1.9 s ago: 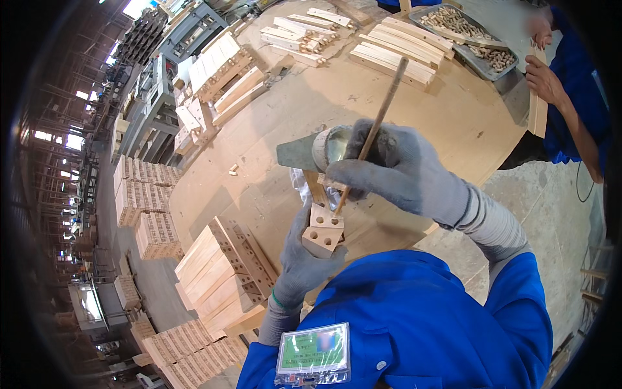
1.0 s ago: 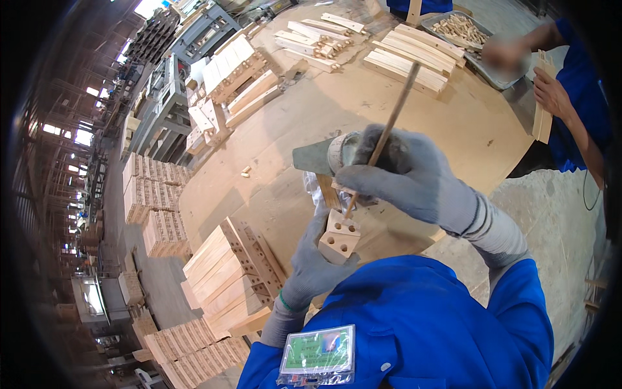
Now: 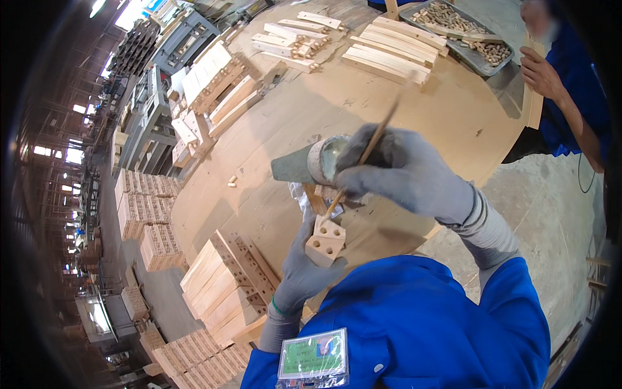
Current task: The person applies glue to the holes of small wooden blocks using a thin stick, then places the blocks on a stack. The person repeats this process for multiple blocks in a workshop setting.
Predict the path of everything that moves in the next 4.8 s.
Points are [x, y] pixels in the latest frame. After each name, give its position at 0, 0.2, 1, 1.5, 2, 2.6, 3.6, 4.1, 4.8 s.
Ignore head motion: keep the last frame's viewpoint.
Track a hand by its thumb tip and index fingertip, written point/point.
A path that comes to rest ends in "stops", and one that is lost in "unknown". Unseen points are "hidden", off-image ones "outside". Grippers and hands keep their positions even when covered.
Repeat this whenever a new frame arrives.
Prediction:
thin wooden glue stick: [365, 156] [393, 153] [388, 150] [376, 135] [397, 139] [358, 174] [396, 140] [387, 141] [369, 211]
pair of drilled wooden blocks: [326, 241] [314, 241] [321, 236] [320, 238] [319, 232] [327, 236] [292, 247] [246, 243] [308, 207]
left hand: [345, 259]/[320, 217] [335, 256]/[313, 221] [339, 252]/[310, 212] [338, 257]/[309, 216] [338, 246]/[311, 210] [343, 255]/[319, 215] [310, 256]/[283, 221] [187, 245]/[204, 235] [259, 193]/[272, 162]
right hand: [346, 178]/[341, 170] [377, 159]/[377, 155] [370, 148]/[375, 148] [354, 148]/[364, 146] [395, 125]/[392, 133] [332, 219]/[335, 205] [372, 145]/[379, 140] [371, 149]/[376, 144] [360, 260]/[336, 190]

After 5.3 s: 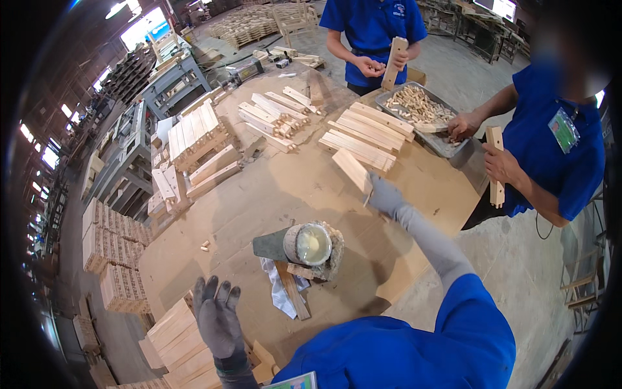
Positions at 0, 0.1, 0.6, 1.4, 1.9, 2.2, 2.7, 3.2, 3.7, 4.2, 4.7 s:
thin wooden glue stick: [374, 187] [373, 159] [339, 229] [264, 355] [274, 352] [276, 367] [275, 373] [277, 386] [297, 346] [329, 321] [397, 311]
pair of drilled wooden blocks: [357, 174] [353, 152] stops
pair of drilled wooden blocks: hidden hidden hidden [217, 367] [225, 368] [227, 379] [221, 385] [208, 353] [259, 321] [299, 335] [375, 285]
single drilled wooden block: hidden hidden hidden hidden [229, 377] outside outside [220, 365] [240, 311] [245, 295] [252, 321]
left hand: [202, 301]/[201, 278] [193, 309]/[192, 286] [160, 356]/[145, 345] [205, 385]/[174, 373] [229, 379]/[191, 363] [240, 383]/[219, 371] [229, 384]/[213, 384] [236, 370]/[195, 347] [276, 326]/[273, 316] [259, 299]/[234, 293] [250, 324]/[264, 311]
right hand: [365, 198]/[372, 172] [369, 173]/[368, 150] [343, 179]/[340, 159] [253, 363]/[235, 321] [266, 364]/[250, 336] [271, 372]/[251, 372] [274, 380]/[247, 380] outside/[243, 351] [290, 340]/[276, 312] [333, 343]/[310, 319] [385, 308]/[390, 276]

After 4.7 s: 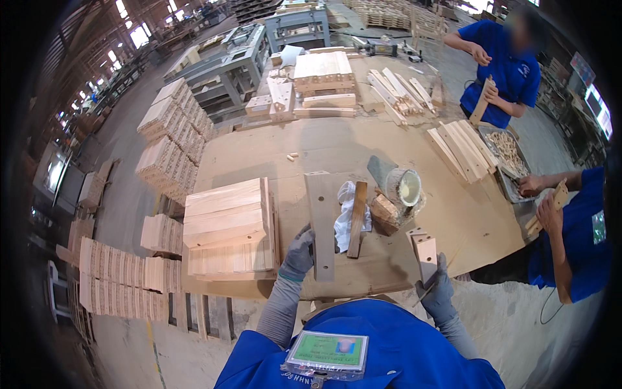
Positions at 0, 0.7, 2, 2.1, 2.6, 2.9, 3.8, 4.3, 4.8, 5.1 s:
thin wooden glue stick: [428, 290] [439, 248] [435, 248] [433, 247] [439, 242] [431, 254] [461, 233] [441, 188] [432, 234] [443, 233]
pair of drilled wooden blocks: [424, 257] [445, 236] [440, 230] [440, 230] [443, 232] [437, 242] [306, 254] [344, 204] [374, 195] [372, 195]
single drilled wooden block: [320, 226] [310, 216] [331, 112] stops
left hand: [312, 230]/[329, 227] [299, 216]/[318, 213] [338, 155]/[339, 154] [339, 158]/[339, 157] [341, 208]/[338, 200] [387, 255]/[388, 245] [333, 248]/[306, 237] [358, 223]/[348, 196] [382, 211]/[375, 189] [382, 210]/[373, 189]
right hand: [418, 284]/[440, 253] [440, 249]/[463, 228] [433, 246]/[455, 226] [433, 245]/[455, 225] [436, 242]/[458, 226] [435, 249]/[455, 230] [455, 226]/[448, 216] [426, 186]/[428, 184] [419, 228]/[423, 222] [424, 229]/[430, 223]

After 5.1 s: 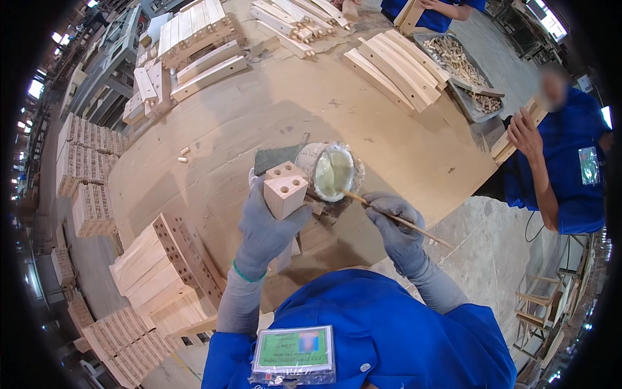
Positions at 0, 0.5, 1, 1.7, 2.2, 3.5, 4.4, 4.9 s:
thin wooden glue stick: [398, 220] [391, 229] [411, 204] [392, 224] [379, 225] [376, 234] [371, 231] [383, 196]
pair of drilled wooden blocks: [285, 191] [288, 194] [295, 264] [310, 278] [314, 276] [306, 270] [300, 267] [258, 297]
left hand: [305, 208]/[284, 181] [306, 211]/[281, 178] [316, 282]/[290, 241] [329, 295]/[303, 254] [331, 292]/[307, 251] [327, 287]/[305, 246] [323, 286]/[302, 249] [301, 295]/[287, 293]
right hand: [372, 216]/[378, 210] [364, 223]/[371, 215] [363, 224]/[371, 212] [335, 262]/[347, 251] [327, 263]/[338, 246] [325, 289]/[336, 270] [334, 285]/[341, 265] [344, 196]/[315, 173]

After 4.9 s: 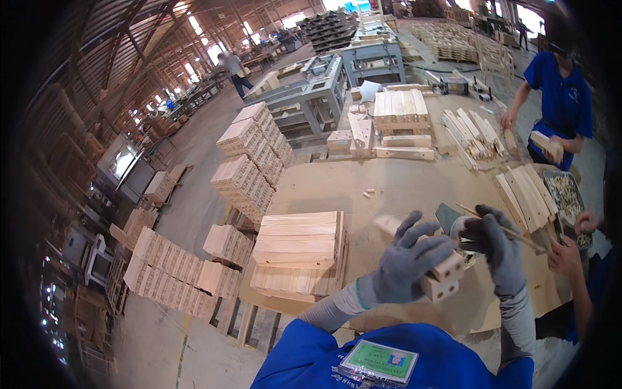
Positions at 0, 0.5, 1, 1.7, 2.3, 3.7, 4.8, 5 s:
thin wooden glue stick: [501, 229] [465, 232] [516, 259] [484, 288] [489, 279] [503, 229] [498, 223] [502, 221]
pair of drilled wooden blocks: [423, 258] [445, 224] [397, 237] [437, 242] [437, 244] [424, 277] [429, 282] [429, 280]
left hand: [438, 277]/[452, 246] [427, 224]/[408, 187] [413, 256]/[411, 237] [443, 261]/[442, 246] [444, 262]/[442, 245] [423, 297]/[431, 262] [430, 302]/[439, 269] [429, 298]/[438, 266]
right hand: [487, 219]/[475, 211] [440, 248]/[458, 205] [503, 252]/[504, 246] [473, 278]/[479, 271] [475, 272]/[481, 267] [480, 239]/[482, 242] [478, 246]/[479, 236] [484, 236]/[485, 231]

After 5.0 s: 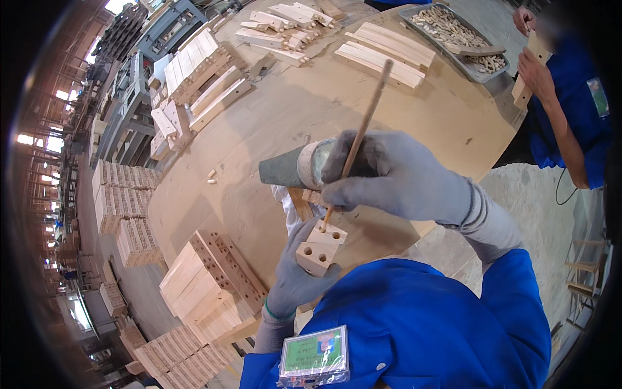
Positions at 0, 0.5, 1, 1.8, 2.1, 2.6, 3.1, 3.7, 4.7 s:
thin wooden glue stick: [357, 144] [380, 192] [369, 158] [387, 131] [387, 165] [358, 173] [357, 171] [367, 195] [524, 132]
pair of drilled wooden blocks: [321, 248] [317, 230] [317, 236] [314, 242] [321, 239] [322, 243] [325, 245] [339, 257] [427, 159]
left hand: [336, 267]/[321, 224] [330, 248]/[314, 209] [330, 255]/[312, 213] [326, 261]/[308, 221] [331, 260]/[313, 217] [333, 262]/[316, 220] [335, 266]/[318, 223] [351, 275]/[330, 240] [388, 110]/[396, 118]
right hand: [336, 192]/[336, 177] [365, 201]/[369, 192] [375, 146]/[373, 143] [374, 129]/[374, 132] [360, 183]/[364, 172] [328, 228]/[338, 212] [327, 211]/[337, 196] [342, 262]/[337, 239] [520, 130]/[509, 118]

